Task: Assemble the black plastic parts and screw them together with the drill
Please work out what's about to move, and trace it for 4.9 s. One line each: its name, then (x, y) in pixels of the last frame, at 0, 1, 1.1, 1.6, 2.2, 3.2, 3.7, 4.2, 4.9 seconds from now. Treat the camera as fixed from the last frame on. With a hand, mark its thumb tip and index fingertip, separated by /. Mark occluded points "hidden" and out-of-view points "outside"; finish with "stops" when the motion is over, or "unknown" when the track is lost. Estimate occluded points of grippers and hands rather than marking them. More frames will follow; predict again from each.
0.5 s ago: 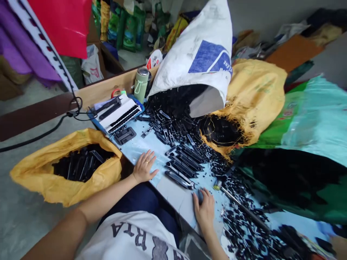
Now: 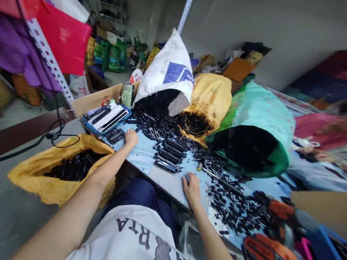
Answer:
black plastic channel piece: hidden (186, 129) (191, 141) (185, 185) (188, 185) (193, 178) (190, 176) (182, 173) (187, 187)
black plastic slotted arm: (137, 131) hidden hidden (172, 173) (182, 175) (191, 174) (190, 172) (180, 168) (181, 170)
left hand: (137, 135)/(135, 133) (169, 173)/(168, 172) (170, 172)/(169, 171) (171, 176)/(174, 173) (184, 178)/(187, 172) (189, 177)/(194, 170) (188, 172)/(193, 167) (179, 170)/(180, 166) (178, 178)/(177, 168)
right hand: (184, 179)/(186, 174) (186, 136)/(188, 137) (193, 150)/(195, 148) (190, 192)/(190, 182) (189, 180)/(187, 169) (191, 181)/(195, 170) (187, 180)/(193, 168) (182, 177)/(183, 166) (189, 169)/(185, 164)

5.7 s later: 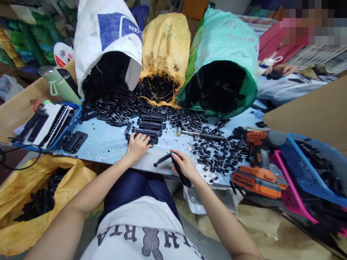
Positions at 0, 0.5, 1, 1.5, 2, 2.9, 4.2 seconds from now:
black plastic channel piece: (182, 173) (179, 170) (174, 169) (178, 197) (186, 197) hidden hidden
black plastic slotted arm: (163, 159) (159, 152) (165, 154) (174, 191) (182, 189) hidden (150, 150)
left hand: (149, 143)/(150, 137) (153, 157)/(156, 152) (152, 159)/(152, 155) (149, 180)/(149, 179) (157, 184)/(153, 182) (147, 159)/(147, 152) (153, 153)/(155, 146)
right hand: (173, 154)/(170, 150) (166, 155)/(163, 149) (165, 159)/(161, 153) (176, 203)/(170, 195) (165, 192)/(165, 185) outside (159, 151)/(157, 142)

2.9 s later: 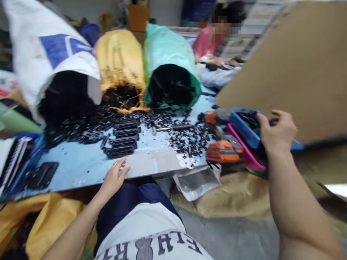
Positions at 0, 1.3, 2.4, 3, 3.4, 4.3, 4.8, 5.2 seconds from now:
black plastic slotted arm: hidden (124, 156) (120, 158) hidden hidden hidden (130, 168) (130, 168)
black plastic channel piece: hidden (135, 161) (132, 162) (130, 158) (124, 163) (128, 164) (136, 161) (136, 161)
long black plastic strip: hidden hidden hidden (148, 108) (148, 167) (149, 166) (156, 164) (156, 164)
left hand: (126, 167)/(126, 160) (129, 159)/(130, 152) (122, 162)/(116, 154) (127, 160)/(133, 155) (139, 169)/(138, 159) (147, 163)/(144, 153) (150, 129)/(151, 129) (131, 140)/(132, 143)
right hand: (254, 113)/(264, 112) (135, 155)/(132, 147) (133, 146)/(131, 137) (149, 116)/(151, 112) (148, 171)/(152, 168) (150, 167)/(152, 164) (160, 138)/(159, 136) (162, 123)/(162, 122)

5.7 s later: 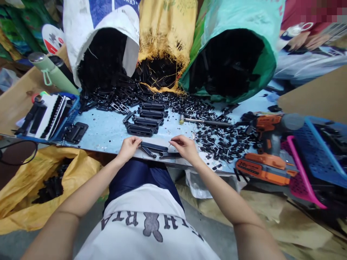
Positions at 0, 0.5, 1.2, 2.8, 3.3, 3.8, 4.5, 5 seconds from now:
orange cordless drill: (269, 146) (269, 146) (269, 146) (269, 146) (266, 148) (224, 124) (159, 88) (153, 91)
black plastic channel piece: (155, 147) (153, 147) (163, 150) (145, 143) (139, 148) stops
left hand: (143, 138)/(141, 142) (142, 139)/(141, 143) (160, 157)/(162, 146) (154, 149)/(146, 132) (163, 112)/(156, 106) (163, 122)/(155, 113) (165, 126)/(158, 114) (166, 127)/(158, 114)
right hand: (170, 142)/(171, 142) (167, 150)/(163, 149) (170, 158)/(170, 148) (258, 142)/(265, 144) (250, 130)/(258, 137) unknown

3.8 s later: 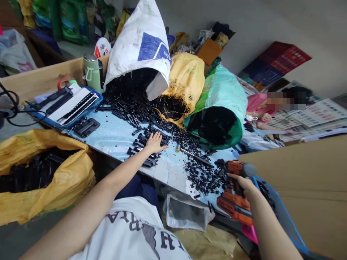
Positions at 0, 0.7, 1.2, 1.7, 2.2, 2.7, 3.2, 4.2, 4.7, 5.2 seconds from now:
orange cordless drill: (212, 162) (178, 121) (173, 120) (168, 120) (164, 123) (162, 124) (162, 132) (161, 143) (194, 132) (194, 130)
left hand: (169, 145)/(161, 135) (169, 149)/(164, 137) (169, 150)/(163, 137) (169, 150)/(164, 137) (163, 159)/(157, 143) (162, 160)/(157, 145) (160, 161)/(157, 146) (160, 161)/(157, 148) (161, 141)/(161, 133) (159, 139)/(161, 133)

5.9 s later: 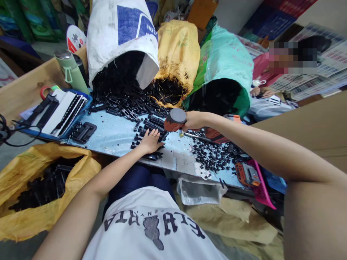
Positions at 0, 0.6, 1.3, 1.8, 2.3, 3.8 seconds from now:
orange cordless drill: (192, 124) (191, 136) (189, 151) (253, 179) (302, 192) (251, 161)
left hand: (163, 142)/(160, 133) (160, 162)/(158, 143) (157, 160)/(157, 145) (159, 159)/(158, 142) (161, 159)/(158, 142) (140, 149)/(138, 146)
right hand: (183, 132)/(183, 129) (182, 143)/(181, 140) (180, 158)/(180, 155) (236, 176)/(233, 171) (278, 182)/(276, 181) (175, 127)/(173, 122)

